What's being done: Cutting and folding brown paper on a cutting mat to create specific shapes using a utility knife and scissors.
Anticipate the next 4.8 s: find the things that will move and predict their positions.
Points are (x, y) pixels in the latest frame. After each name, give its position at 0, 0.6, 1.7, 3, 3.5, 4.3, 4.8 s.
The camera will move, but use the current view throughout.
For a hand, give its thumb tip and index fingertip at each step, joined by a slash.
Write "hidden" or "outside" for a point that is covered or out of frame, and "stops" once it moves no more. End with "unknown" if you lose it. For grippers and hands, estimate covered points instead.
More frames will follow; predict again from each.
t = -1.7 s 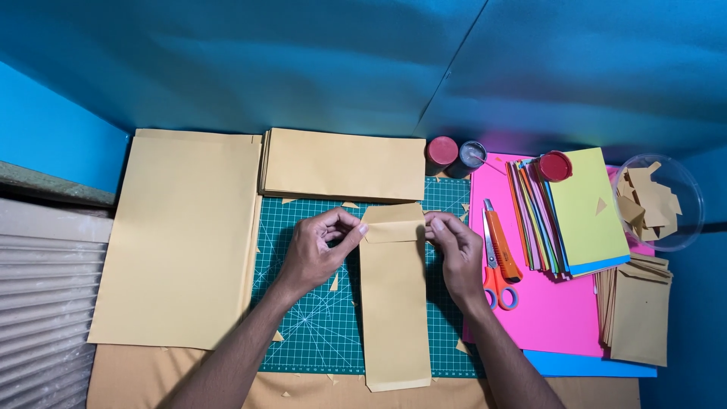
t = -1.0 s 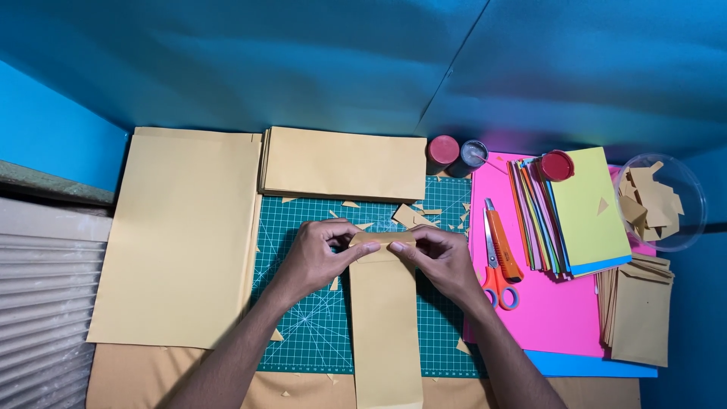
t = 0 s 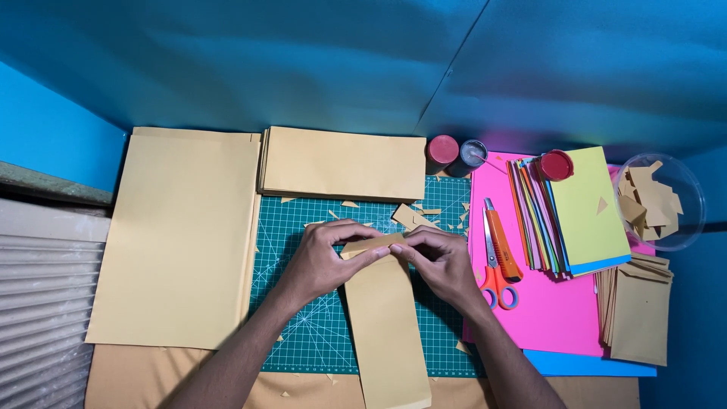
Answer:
long brown paper envelope: (385, 323) (399, 312) (393, 310) (354, 315) (341, 315) (315, 314) (314, 309)
orange utility knife: (501, 241) (501, 241) (501, 241) (467, 223) (434, 228) (440, 225) (423, 270)
left hand: (383, 251)/(381, 236) (377, 249)/(370, 240) (366, 236)/(367, 235) (351, 257)/(358, 226) (352, 255)/(365, 228) (330, 249)/(349, 228) (352, 252)/(367, 237)
right hand: (392, 245)/(391, 247) (411, 233)/(408, 236) (411, 231)/(409, 231) (477, 223)/(455, 202) (429, 249)/(426, 213) (447, 243)/(430, 221) (431, 284)/(426, 259)

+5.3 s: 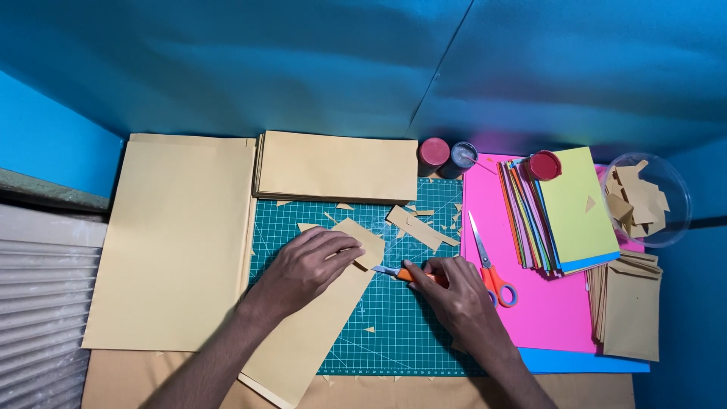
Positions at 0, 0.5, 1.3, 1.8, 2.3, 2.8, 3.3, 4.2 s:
orange utility knife: (409, 275) (410, 271) (411, 268) (409, 262) (406, 258) (403, 256) (399, 253) (393, 248)
left hand: (342, 263)/(362, 249) (357, 285)/(376, 260) (358, 286)/(375, 261) (357, 286)/(375, 260) (360, 286)/(373, 269) (363, 286)/(367, 266) (362, 287)/(366, 267) (359, 288)/(354, 247)
right hand: (420, 289)/(406, 261) (424, 285)/(409, 256) (428, 281)/(410, 256) (429, 273)/(410, 251) (422, 264)/(402, 251) (418, 260)/(400, 249) (412, 258)/(394, 246) (409, 259)/(391, 237)

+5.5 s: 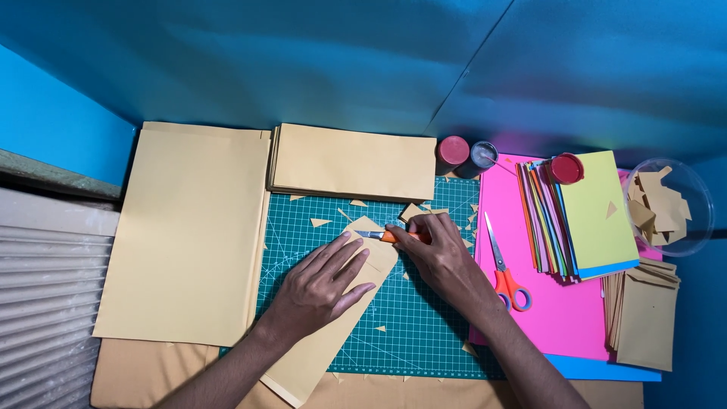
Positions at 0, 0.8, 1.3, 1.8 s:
orange utility knife: (392, 236) (391, 234) (409, 228) (482, 239)
left hand: (372, 286)/(367, 250) (372, 287)/(366, 251) (364, 289)/(380, 263) (368, 300)/(392, 289)
right hand: (405, 248)/(389, 226) (408, 247)/(387, 223) (417, 246)/(415, 216) (486, 255)/(467, 249)

